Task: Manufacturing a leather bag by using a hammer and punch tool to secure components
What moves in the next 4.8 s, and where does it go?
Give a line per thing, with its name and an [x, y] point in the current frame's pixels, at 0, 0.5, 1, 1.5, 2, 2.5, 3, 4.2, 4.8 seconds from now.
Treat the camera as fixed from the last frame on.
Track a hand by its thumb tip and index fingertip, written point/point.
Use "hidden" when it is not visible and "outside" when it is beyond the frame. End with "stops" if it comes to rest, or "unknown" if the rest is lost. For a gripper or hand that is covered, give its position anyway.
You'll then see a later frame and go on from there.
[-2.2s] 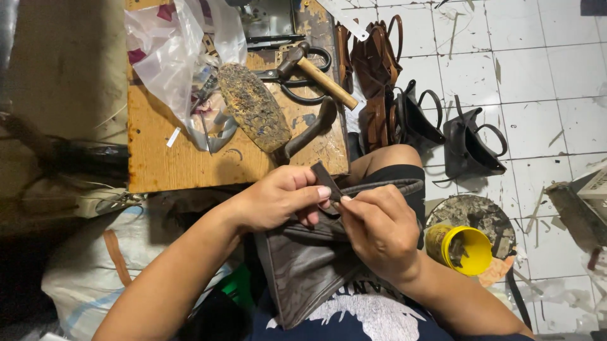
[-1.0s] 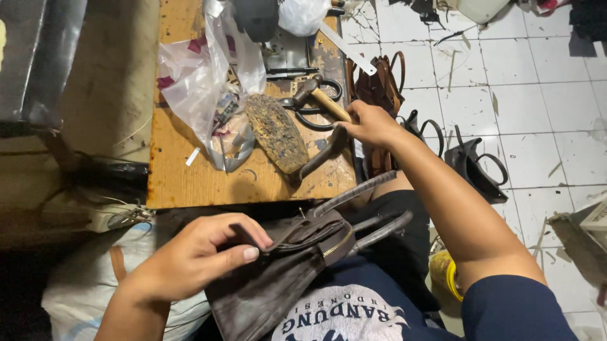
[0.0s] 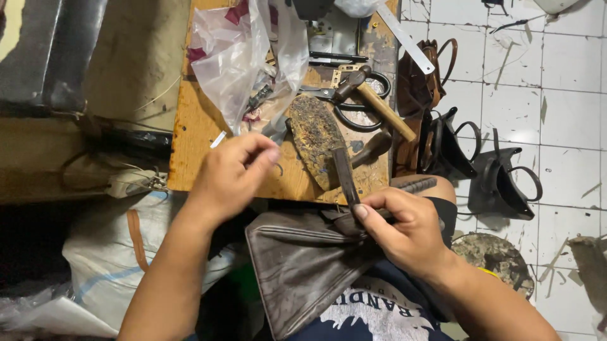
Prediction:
dark brown leather bag: [311, 263] [310, 259] [308, 263] [308, 266] [315, 266] [313, 264] [315, 259] [329, 249] [326, 260]
wooden-handled ball-peen hammer: [373, 99] [373, 99] [373, 99] [373, 99] [373, 99] [373, 99] [373, 99] [370, 97] [420, 110]
thin metal punch tool: [251, 142] [250, 139] [249, 136] [218, 138] [329, 163] [328, 160] [331, 163] [335, 165] [348, 171]
left hand: [278, 164]/[282, 158] [259, 146]/[252, 142] [251, 150]/[245, 142] [227, 142]/[222, 129] [337, 172]/[343, 166] [340, 167]/[344, 164] [340, 168]/[348, 165] [346, 169]/[353, 165] [345, 174]/[345, 170]
right hand: [360, 211]/[360, 214] [358, 195]/[356, 201] [356, 196]/[353, 203] [352, 193]/[351, 201] [351, 191]/[349, 198] [350, 192]/[349, 200] [351, 191]/[348, 197] [377, 124]/[391, 112] [426, 157]/[433, 121]

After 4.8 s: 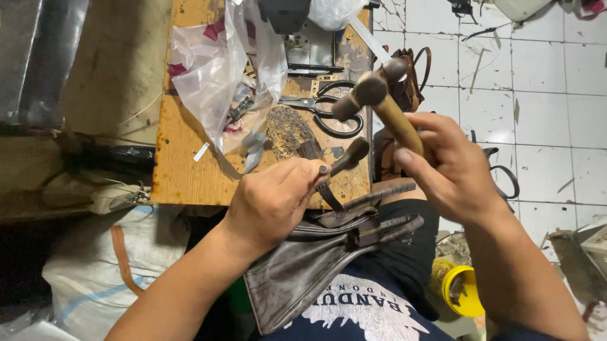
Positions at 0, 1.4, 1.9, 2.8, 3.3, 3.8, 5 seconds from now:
dark brown leather bag: [305, 258] [297, 262] [297, 260] [302, 263] [303, 271] [297, 268] [300, 261]
wooden-handled ball-peen hammer: [389, 112] [365, 197] [368, 198] [466, 207] [389, 203] [366, 200] [368, 198]
thin metal punch tool: [322, 171] [298, 172] [303, 163] [326, 174] [309, 172] [292, 169] [302, 172]
left hand: [320, 174]/[320, 171] [306, 178]/[310, 170] [309, 175]/[318, 164] [305, 176]/[328, 166] [312, 179]/[326, 172] [304, 176]/[308, 168] [310, 179]/[311, 172]
right hand: [397, 155]/[400, 121] [382, 232]/[388, 200] [382, 231]/[388, 197] [448, 232]/[496, 207] [414, 227]/[433, 202] [381, 232]/[386, 200] [381, 230]/[388, 197]

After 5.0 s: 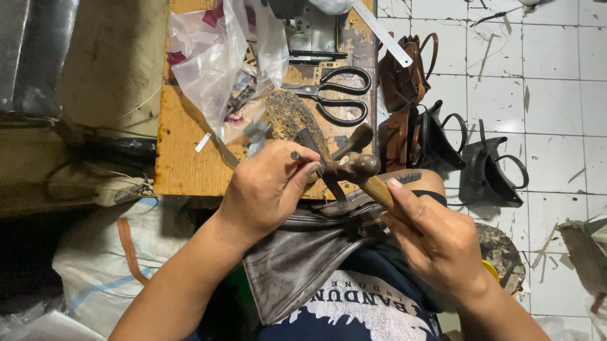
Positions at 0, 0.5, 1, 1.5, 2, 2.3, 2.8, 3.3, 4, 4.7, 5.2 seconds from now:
dark brown leather bag: [303, 250] [305, 253] [301, 262] [306, 258] [302, 254] [302, 250] [302, 250] [308, 255] [309, 261] [307, 250] [309, 251]
wooden-handled ball-peen hammer: [373, 186] [420, 181] [390, 191] [369, 188] [370, 187] [372, 187] [372, 188] [450, 204] [391, 179] [376, 185] [376, 186]
thin metal punch tool: [304, 159] [317, 166] [313, 164] [310, 162] [291, 171] [291, 177] [295, 185] [302, 181] [312, 175] [298, 157] [308, 157]
left hand: [313, 166]/[314, 158] [320, 168]/[322, 162] [314, 170]/[318, 169] [318, 167]/[315, 158] [311, 175]/[310, 165] [312, 177]/[311, 168] [313, 178]/[312, 171] [322, 174]/[323, 170] [321, 174]/[315, 168] [315, 163]/[315, 160] [320, 161]/[318, 153]
right hand: [386, 219]/[394, 185] [421, 219]/[449, 181] [432, 221]/[464, 199] [387, 221]/[392, 191] [387, 219]/[394, 188] [387, 217]/[394, 186] [388, 218]/[393, 185] [436, 227]/[471, 206] [410, 211]/[425, 183] [391, 218]/[399, 186] [390, 218]/[398, 184]

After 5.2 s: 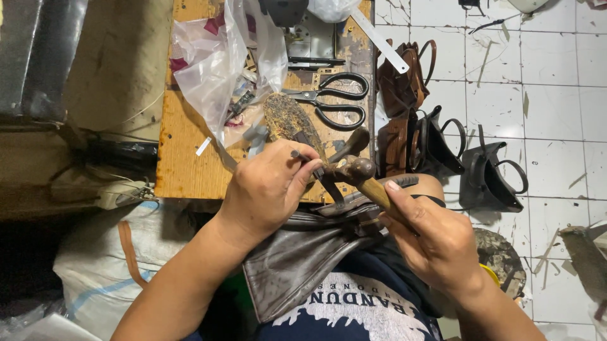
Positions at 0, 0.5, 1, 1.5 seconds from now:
wooden-handled ball-peen hammer: [370, 188] [414, 180] [389, 179] [359, 82]
thin metal punch tool: [303, 159] [323, 163] [306, 155] [290, 147]
left hand: [315, 162]/[313, 154] [327, 163]/[319, 161] [324, 166]/[323, 162] [303, 158]/[300, 157]
right hand: [384, 220]/[391, 186] [416, 217]/[444, 182] [416, 210]/[434, 181] [366, 111]/[370, 96]

